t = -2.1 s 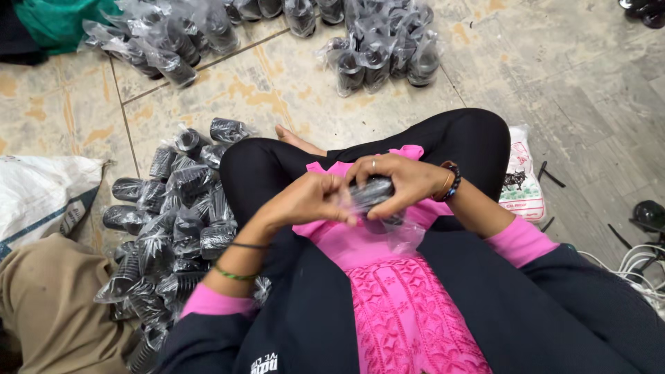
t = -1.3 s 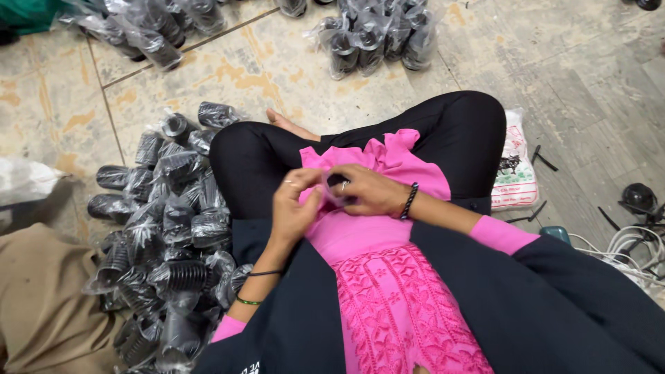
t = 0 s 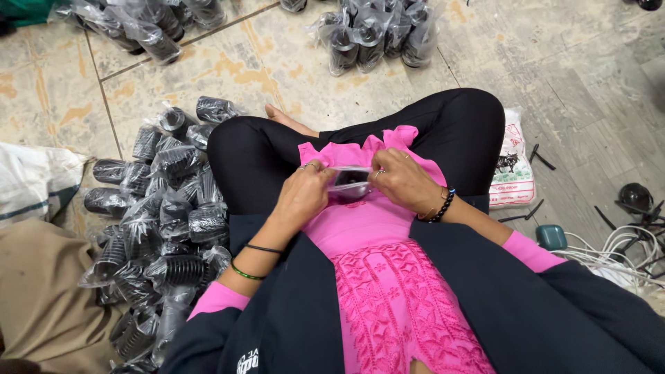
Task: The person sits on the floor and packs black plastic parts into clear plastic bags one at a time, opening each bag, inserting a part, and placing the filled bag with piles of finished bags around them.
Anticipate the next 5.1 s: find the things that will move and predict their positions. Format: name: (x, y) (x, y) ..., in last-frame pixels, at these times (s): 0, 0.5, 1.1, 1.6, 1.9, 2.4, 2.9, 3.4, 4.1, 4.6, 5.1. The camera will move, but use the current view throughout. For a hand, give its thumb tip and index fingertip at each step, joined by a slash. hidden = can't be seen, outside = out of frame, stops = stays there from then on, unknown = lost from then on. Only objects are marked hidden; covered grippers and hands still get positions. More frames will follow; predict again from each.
black ribbed part in clear bag: (350, 184) (352, 175) (358, 187) (356, 191) (356, 193) (349, 188) (345, 188) (349, 187) (342, 161) (335, 165) (349, 162)
left hand: (325, 180)/(334, 171) (329, 149)/(334, 167) (363, 181)/(351, 181) (349, 175)/(339, 177) (347, 181)/(337, 183) (341, 173)/(335, 180) (339, 171)/(333, 178) (345, 172)/(340, 171) (339, 161)/(333, 168) (331, 151)/(334, 160) (351, 164)/(345, 169)
right hand: (374, 182)/(375, 178) (378, 175)/(380, 171) (359, 169)/(360, 167) (356, 190)/(343, 166) (355, 189)/(349, 177) (348, 176)/(352, 174) (345, 177)/(350, 172) (352, 172)/(353, 171) (352, 165)/(353, 160) (352, 174)/(355, 169) (357, 163)/(358, 159)

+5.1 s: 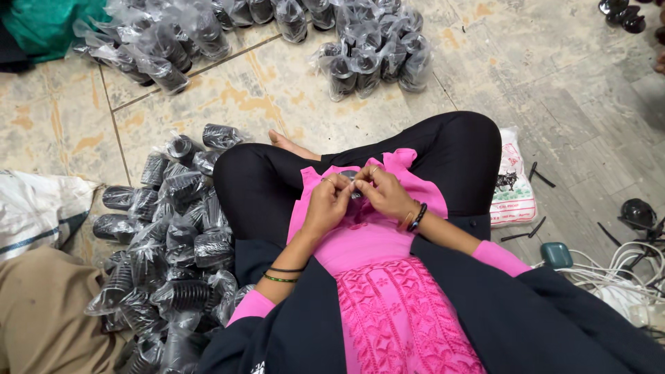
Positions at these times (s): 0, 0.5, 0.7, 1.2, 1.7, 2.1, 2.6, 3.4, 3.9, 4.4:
black ribbed part in clear bag: (351, 184) (349, 189) (350, 197) (349, 199) (348, 185) (346, 180) (275, 200) (201, 247) (155, 276) (155, 276)
black ribbed part in clear bag: (415, 71) (415, 71) (415, 71) (415, 71) (415, 71) (415, 71) (415, 71) (372, 116) (349, 157) (362, 183)
left hand: (353, 186)/(347, 191) (344, 189)/(340, 193) (348, 195)/(341, 198) (348, 201)/(341, 202) (348, 193)/(342, 196) (342, 186)/(338, 190) (246, 215)/(246, 213) (352, 124)/(341, 133) (329, 143)/(340, 140) (337, 179)/(335, 181)
right hand: (359, 184)/(359, 180) (353, 197)/(356, 190) (356, 201)/(354, 197) (355, 207)/(353, 203) (357, 196)/(358, 192) (351, 193)/(352, 187) (357, 174)/(359, 171) (363, 119)/(389, 100) (350, 157)/(340, 140) (374, 169)/(353, 159)

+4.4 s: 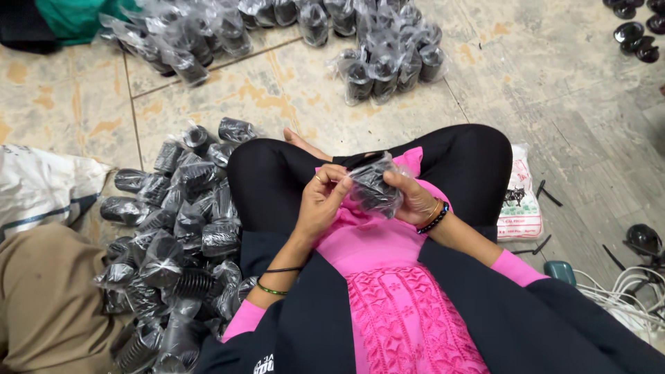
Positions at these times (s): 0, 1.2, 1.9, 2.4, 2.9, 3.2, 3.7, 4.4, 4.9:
black ribbed part in clear bag: (374, 185) (364, 214) (355, 204) (369, 196) (368, 197) (358, 203) stops
left hand: (347, 180)/(345, 182) (343, 234)/(339, 221) (350, 189)/(345, 183) (343, 207)/(347, 202) (343, 212)/(341, 197) (343, 200)/(328, 205) (344, 177)/(341, 185) (360, 192)/(353, 196) (351, 195)/(346, 199)
right hand: (385, 174)/(364, 163) (385, 236)/(384, 226) (371, 228)/(368, 224) (388, 207)/(384, 203) (391, 196)/(387, 189) (389, 194)/(386, 188) (373, 222)/(371, 217) (370, 189)/(368, 177) (362, 198)/(365, 190)

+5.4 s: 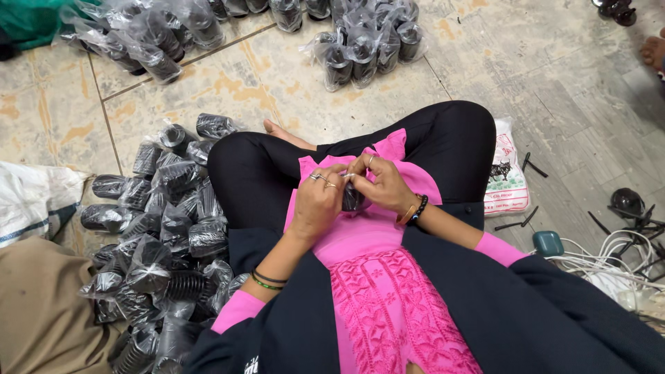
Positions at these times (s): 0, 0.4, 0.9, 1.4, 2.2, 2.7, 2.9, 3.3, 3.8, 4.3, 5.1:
black ribbed part in clear bag: (351, 194) (350, 190) (345, 178) (348, 177) (350, 193) (330, 161) (329, 153) (330, 163) (328, 168) (314, 154) (127, 180)
left hand: (345, 180)/(340, 181) (341, 176)/(333, 181) (334, 176)/(326, 179) (332, 177)/(332, 173) (353, 177)/(355, 178) (338, 167)/(335, 163) (332, 163)/(328, 162) (334, 161)/(332, 157) (324, 159)/(330, 159) (311, 155)/(307, 155) (320, 125)/(318, 123)
right hand: (355, 178)/(354, 178) (347, 178)/(347, 168) (356, 163)/(361, 165) (359, 170)/(362, 168) (359, 168)/(359, 170) (343, 170)/(344, 163) (338, 166)/(340, 157) (340, 164)/(338, 162) (336, 156)/(336, 150) (327, 141)/(332, 140) (316, 76)/(349, 59)

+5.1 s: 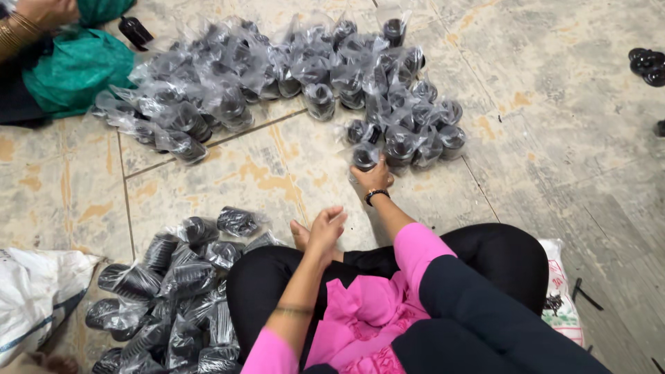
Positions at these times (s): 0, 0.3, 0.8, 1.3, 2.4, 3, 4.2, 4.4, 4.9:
black ribbed part in clear bag: (365, 159) (363, 183) (373, 248) (379, 285) (368, 259) (368, 256) (375, 261) (374, 262) (373, 273)
left hand: (344, 210)/(342, 204) (338, 188)/(344, 187) (351, 221)/(355, 220) (347, 296)/(349, 284) (341, 259)/(333, 256) (346, 217)/(358, 235) (394, 280)/(359, 226) (392, 276)/(366, 231) (387, 280)/(362, 244)
right hand: (343, 159)/(378, 142) (343, 192)/(351, 177) (369, 246)/(353, 215) (390, 312)/(379, 279) (398, 264)/(393, 257) (398, 254)/(399, 248) (392, 256)/(393, 254) (399, 284)/(398, 265) (398, 291)/(406, 283)

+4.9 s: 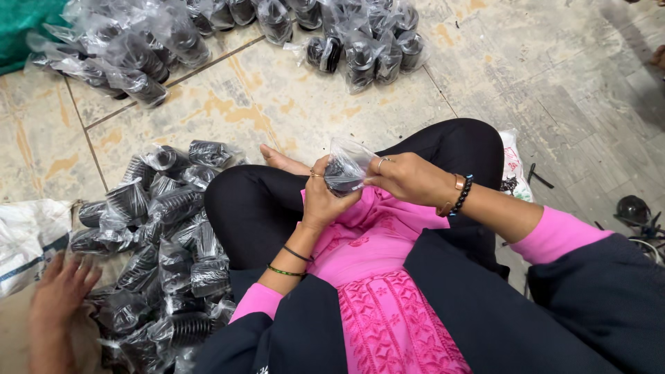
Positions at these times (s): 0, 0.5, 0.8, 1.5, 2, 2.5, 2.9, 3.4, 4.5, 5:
black ribbed part in clear bag: (344, 173) (347, 182) (367, 193) (350, 182) (341, 172) (364, 207) (348, 137) (353, 175) (351, 164) (353, 172)
left hand: (361, 187)/(333, 155) (365, 197)/(337, 167) (368, 236)/(351, 186) (342, 183)/(326, 181) (319, 139)/(321, 151) (354, 187)/(339, 186) (326, 163)/(321, 159) (338, 142)/(344, 150) (351, 177)/(345, 179) (346, 174)/(337, 177)
right hand: (369, 185)/(375, 177) (383, 198)/(387, 191) (380, 219)/(369, 210) (391, 174)/(394, 164) (374, 158)/(376, 153) (384, 153)/(384, 150) (385, 158)/(390, 155) (364, 197)/(364, 194) (356, 176)/(355, 168) (357, 184)/(361, 183)

